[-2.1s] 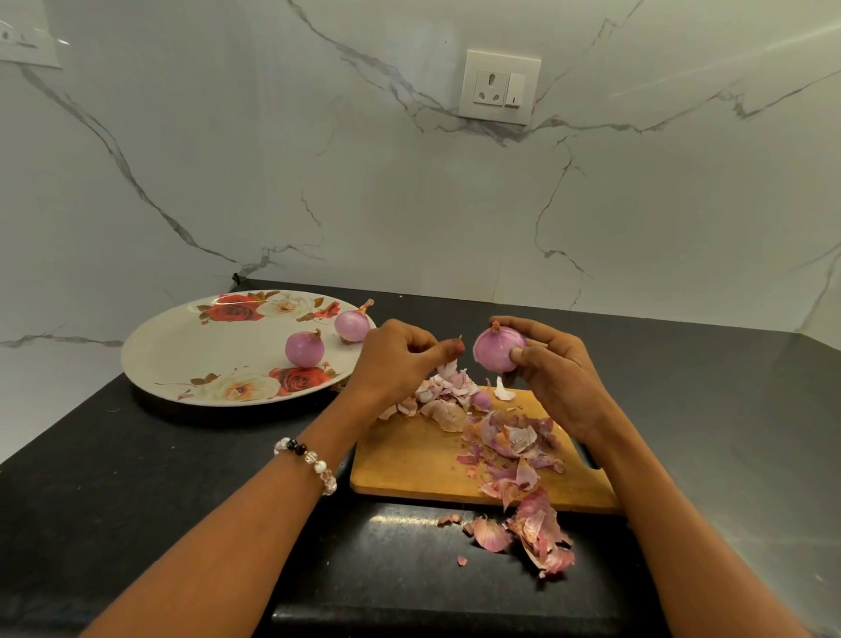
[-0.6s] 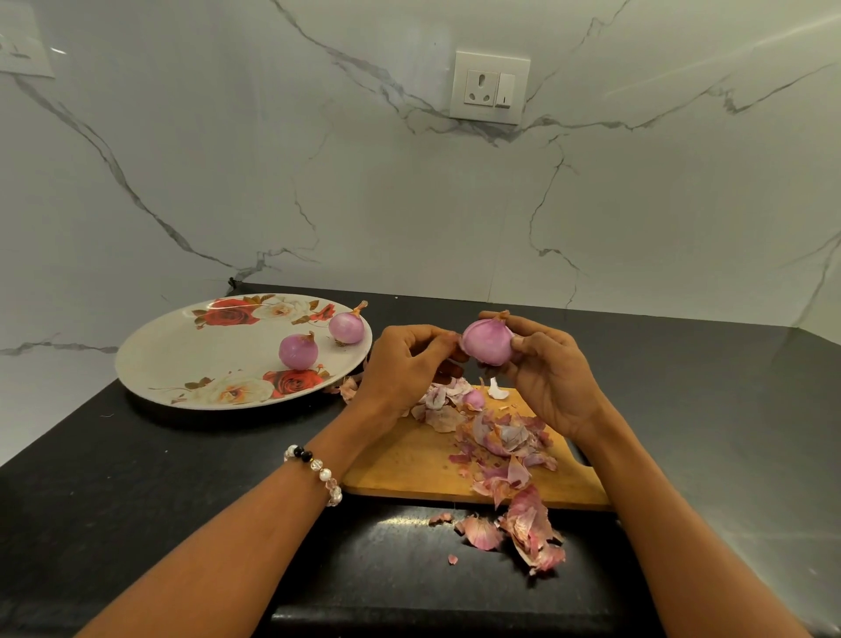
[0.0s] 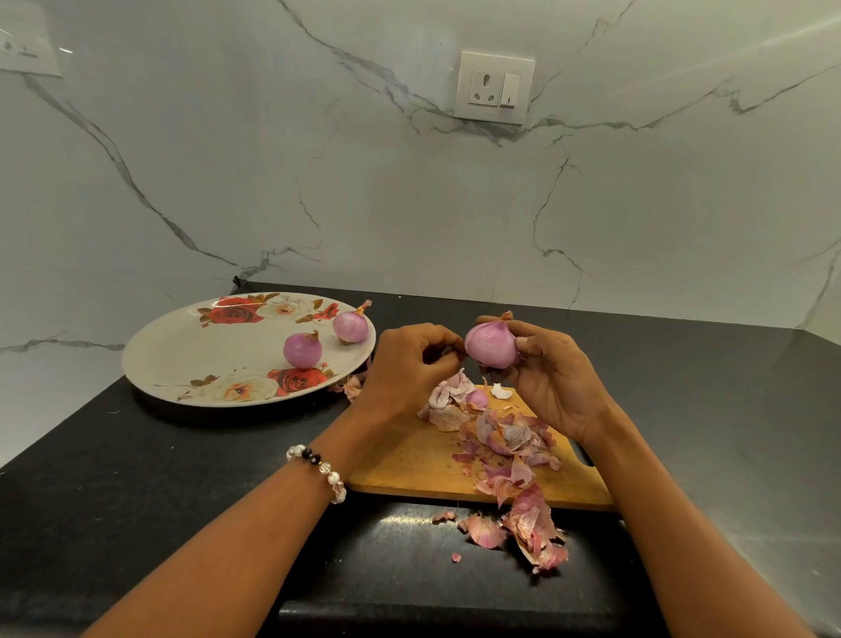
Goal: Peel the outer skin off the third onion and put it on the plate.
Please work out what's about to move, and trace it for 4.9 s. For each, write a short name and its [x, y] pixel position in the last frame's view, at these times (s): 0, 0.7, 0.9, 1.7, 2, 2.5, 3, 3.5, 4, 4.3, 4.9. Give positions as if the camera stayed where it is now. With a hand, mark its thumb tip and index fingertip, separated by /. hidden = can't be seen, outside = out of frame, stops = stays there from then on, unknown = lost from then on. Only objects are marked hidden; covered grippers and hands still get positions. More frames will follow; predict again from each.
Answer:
red onion: [491, 345] [484, 366] [484, 365] [482, 351] [481, 352] [473, 355] [482, 355] [486, 359] [491, 361] [481, 361] [470, 349]
left hand: [456, 349]/[465, 339] [460, 355]/[464, 339] [458, 349]/[463, 333] [448, 332]/[458, 328] [457, 344]/[457, 331] [449, 348]/[451, 330] [448, 344]/[462, 330] [439, 342]/[459, 337] [472, 353]/[473, 327] [463, 347]/[468, 329] [444, 324]/[447, 318]
right hand: [516, 344]/[482, 328] [501, 365]/[475, 339] [496, 363]/[475, 337] [498, 352]/[479, 320] [491, 349]/[478, 318] [489, 354]/[469, 324] [500, 359]/[475, 325] [507, 360]/[482, 326] [506, 356]/[475, 334] [495, 357]/[472, 336] [471, 359]/[469, 322]

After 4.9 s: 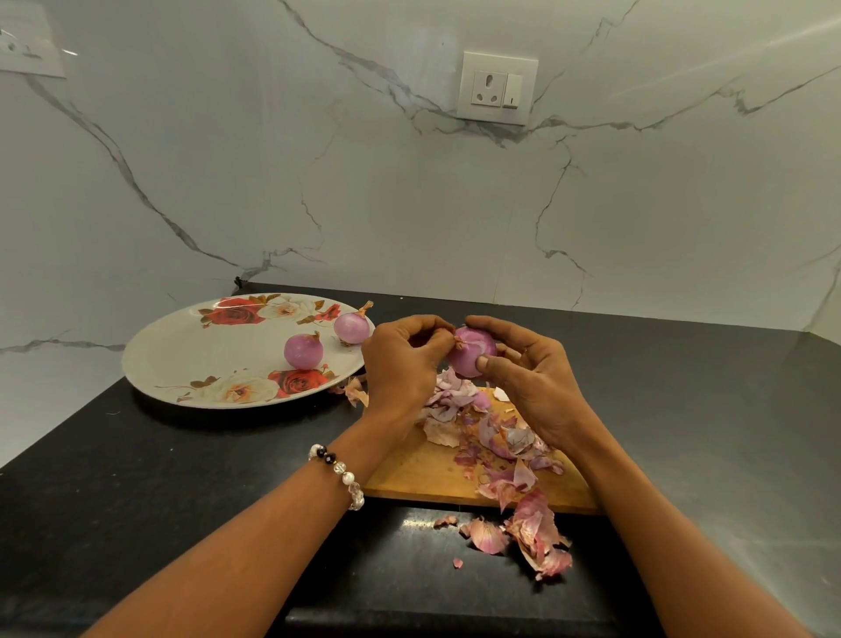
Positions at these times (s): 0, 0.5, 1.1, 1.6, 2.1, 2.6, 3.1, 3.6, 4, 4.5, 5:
red onion: [472, 351] [482, 343] [482, 356] [480, 357] [492, 343] [489, 359] [488, 361] [485, 357] [512, 335] [493, 355] [478, 358]
left hand: [446, 326]/[449, 319] [444, 322]/[453, 298] [462, 345]/[468, 323] [451, 337]/[458, 325] [433, 334]/[447, 327] [463, 347]/[469, 330] [463, 346]/[467, 324] [451, 339]/[462, 327] [424, 340]/[433, 333] [481, 348]/[482, 320] [466, 353]/[465, 338]
right hand: [473, 361]/[472, 323] [497, 351]/[483, 315] [498, 351]/[476, 325] [499, 351]/[478, 326] [508, 348]/[493, 317] [511, 355]/[479, 329] [507, 356]/[480, 333] [505, 355]/[478, 329] [535, 338]/[507, 307] [510, 345]/[485, 327] [479, 368]/[471, 331]

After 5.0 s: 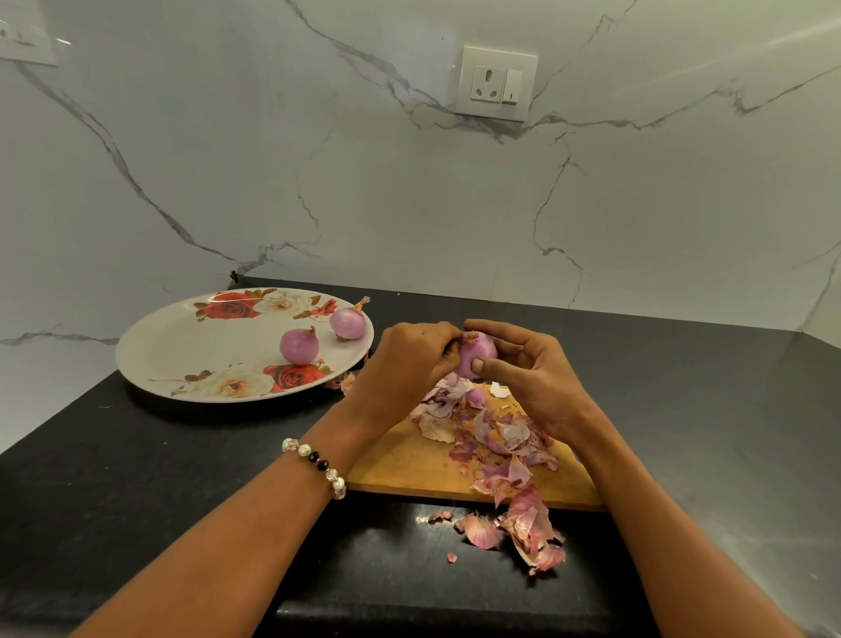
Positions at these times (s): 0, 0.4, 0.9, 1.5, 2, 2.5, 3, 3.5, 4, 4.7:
left hand: [463, 349]/[462, 334] [452, 329]/[454, 325] [432, 317]/[441, 317] [466, 333]/[468, 306] [460, 344]/[468, 326] [447, 329]/[455, 315] [458, 340]/[457, 322] [453, 341]/[462, 319] [432, 334]/[444, 325] [473, 348]/[476, 331]
right hand: [475, 364]/[467, 327] [470, 367]/[469, 320] [470, 359]/[477, 313] [477, 358]/[475, 316] [480, 368]/[472, 330] [470, 365]/[467, 328] [482, 359]/[472, 322] [482, 361]/[469, 325] [497, 354]/[481, 318] [486, 368]/[473, 327]

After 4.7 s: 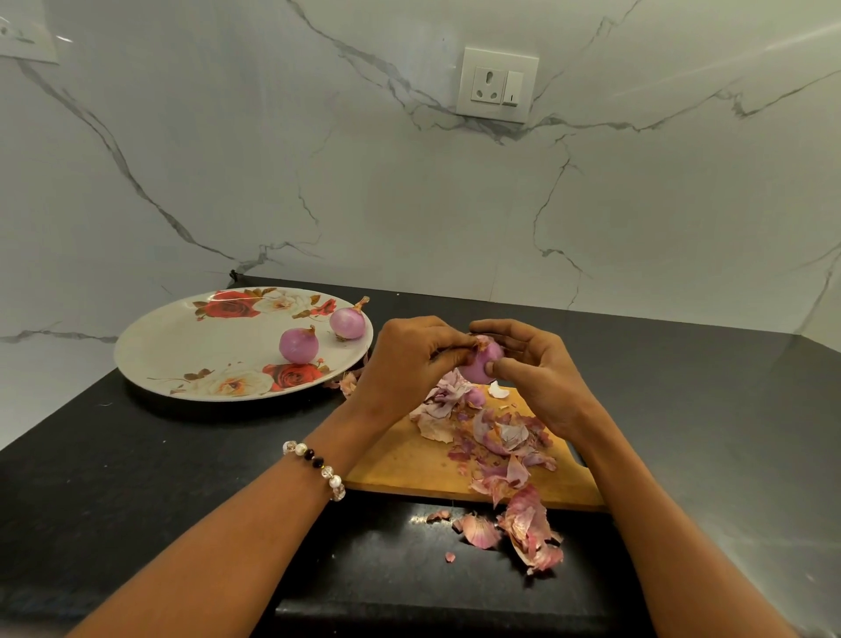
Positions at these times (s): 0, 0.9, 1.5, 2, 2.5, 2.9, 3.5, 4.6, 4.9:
left hand: [472, 348]/[475, 332] [435, 323]/[441, 328] [463, 331]/[457, 310] [458, 342]/[459, 315] [454, 349]/[460, 322] [430, 339]/[453, 325] [457, 343]/[461, 331] [454, 328]/[464, 322] [453, 340]/[459, 324]
right hand: [485, 368]/[473, 328] [464, 370]/[477, 322] [494, 364]/[481, 318] [486, 366]/[476, 323] [479, 370]/[472, 325] [499, 356]/[487, 315] [489, 368]/[472, 331] [499, 351]/[490, 311] [493, 350]/[485, 312]

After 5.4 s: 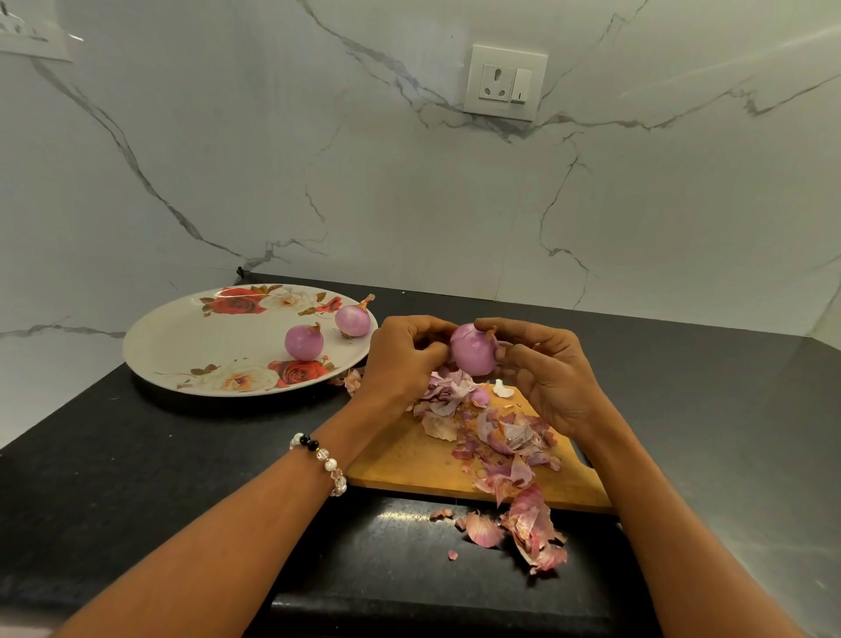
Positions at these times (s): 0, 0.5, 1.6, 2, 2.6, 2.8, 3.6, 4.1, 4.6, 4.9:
red onion: [474, 350] [487, 345] [480, 356] [487, 344] [480, 348] [476, 344] [499, 337] [485, 347] stops
left hand: [446, 339]/[454, 321] [460, 342]/[466, 323] [466, 349]/[467, 324] [441, 334]/[454, 315] [463, 341]/[455, 323] [453, 335]/[446, 321] [454, 321]/[463, 323] [471, 335]/[467, 324] [446, 319]/[452, 332] [457, 314]/[453, 315]
right hand: [493, 347]/[479, 325] [489, 351]/[487, 322] [466, 376]/[471, 327] [475, 364]/[483, 318] [485, 354]/[482, 318] [472, 361]/[475, 320] [509, 344]/[496, 310] [493, 343]/[481, 320] [481, 357]/[477, 322] [480, 366]/[478, 318]

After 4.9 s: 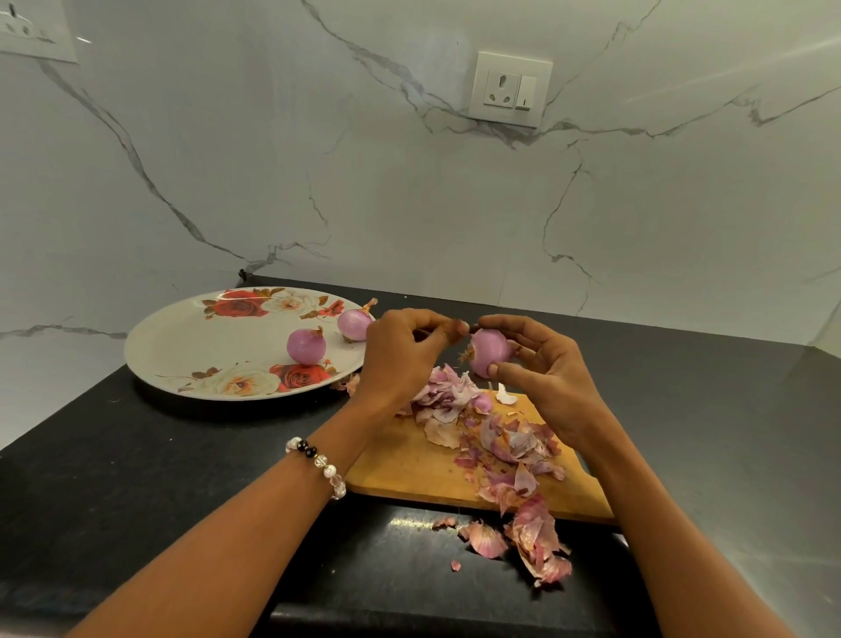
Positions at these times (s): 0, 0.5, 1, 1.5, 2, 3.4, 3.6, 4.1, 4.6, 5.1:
red onion: [490, 353] [498, 342] [505, 343] [488, 354] [484, 362] [487, 351] [497, 345] [488, 352] [500, 348] [502, 353]
left hand: [461, 320]/[457, 321] [457, 344]/[459, 335] [470, 331]/[472, 315] [478, 356]/[469, 333] [460, 359]/[456, 371] [469, 350]/[467, 352] [472, 334]/[479, 339] [464, 350]/[465, 343] [470, 332]/[467, 351] [423, 328]/[436, 320]
right hand: [484, 372]/[482, 324] [500, 367]/[501, 307] [518, 352]/[500, 316] [480, 378]/[478, 332] [471, 389]/[470, 340] [485, 361]/[479, 325] [486, 360]/[489, 318] [476, 370]/[479, 326] [485, 377]/[494, 320] [485, 380]/[508, 315]

